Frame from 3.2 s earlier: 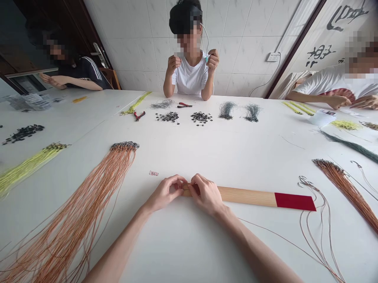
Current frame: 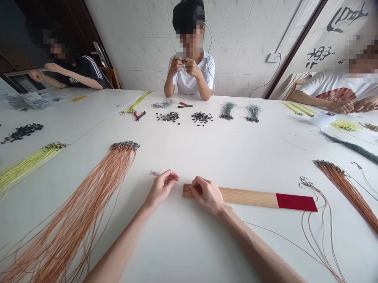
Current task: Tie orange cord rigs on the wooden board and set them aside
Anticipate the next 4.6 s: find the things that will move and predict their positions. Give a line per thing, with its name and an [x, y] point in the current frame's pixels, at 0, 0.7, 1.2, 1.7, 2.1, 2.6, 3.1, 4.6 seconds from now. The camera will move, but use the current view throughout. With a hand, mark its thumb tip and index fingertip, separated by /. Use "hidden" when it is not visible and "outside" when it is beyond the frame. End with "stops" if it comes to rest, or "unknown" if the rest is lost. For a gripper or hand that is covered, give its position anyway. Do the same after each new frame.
orange cord rig with hook: [267, 230] [263, 229] [262, 229] [265, 230] [266, 232] [267, 233] [256, 231] [118, 191]
left hand: [175, 180]/[179, 180] [176, 181]/[180, 181] [177, 183]/[182, 183] [177, 184]/[183, 183] [178, 184]/[184, 184] [182, 188]/[187, 187] [171, 174]/[172, 175] [135, 141]/[139, 141]
right hand: [196, 188]/[195, 192] [195, 187]/[196, 191] [195, 187]/[196, 191] [195, 187]/[195, 190] [195, 187]/[194, 190] [192, 186]/[191, 191] [189, 189]/[189, 197] unknown

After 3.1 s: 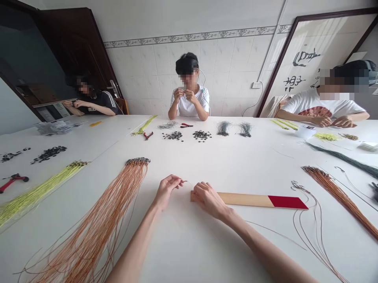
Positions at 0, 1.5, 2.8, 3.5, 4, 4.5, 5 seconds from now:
orange cord rig with hook: [255, 223] [134, 201] hidden hidden hidden hidden hidden
orange cord rig with hook: hidden hidden [319, 238] [300, 200] [267, 215] [269, 216] [265, 216]
left hand: [181, 180]/[182, 182] [149, 156]/[152, 156] [190, 198]/[192, 190] [190, 199]/[192, 190] [190, 200]/[194, 192] [192, 200]/[194, 192] [189, 201]/[194, 192]

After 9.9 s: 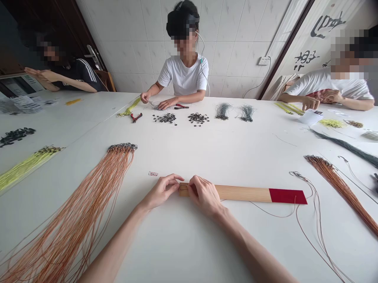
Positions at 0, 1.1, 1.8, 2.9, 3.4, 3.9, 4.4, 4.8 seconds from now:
left hand: [180, 184]/[185, 182] [174, 185]/[181, 181] [172, 184]/[179, 183] [172, 185]/[179, 185] [172, 185]/[180, 185] stops

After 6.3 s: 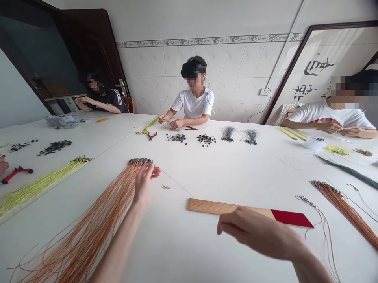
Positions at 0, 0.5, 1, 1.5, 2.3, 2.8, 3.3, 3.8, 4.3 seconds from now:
orange cord rig with hook: [214, 214] [121, 217] [125, 212] hidden hidden hidden hidden hidden hidden
left hand: [156, 166]/[156, 169] [148, 154]/[147, 155] [147, 157]/[149, 157] [188, 175]/[192, 174] [194, 206]/[196, 198] stops
right hand: [226, 225]/[221, 240] outside unknown

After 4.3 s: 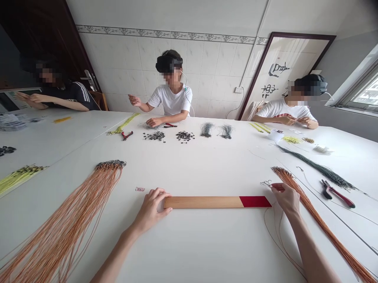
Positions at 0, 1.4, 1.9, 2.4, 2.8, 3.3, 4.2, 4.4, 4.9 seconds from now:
orange cord rig with hook: [281, 228] [280, 227] [280, 226] [280, 224] [280, 220] [289, 208] [234, 233] stops
right hand: [272, 187]/[271, 186] [273, 187]/[273, 186] [270, 186]/[270, 186] [273, 179]/[274, 180] [281, 173]/[281, 176] [318, 146]/[316, 151] [171, 198]/[168, 204] [174, 198]/[170, 204] [173, 196]/[171, 202]

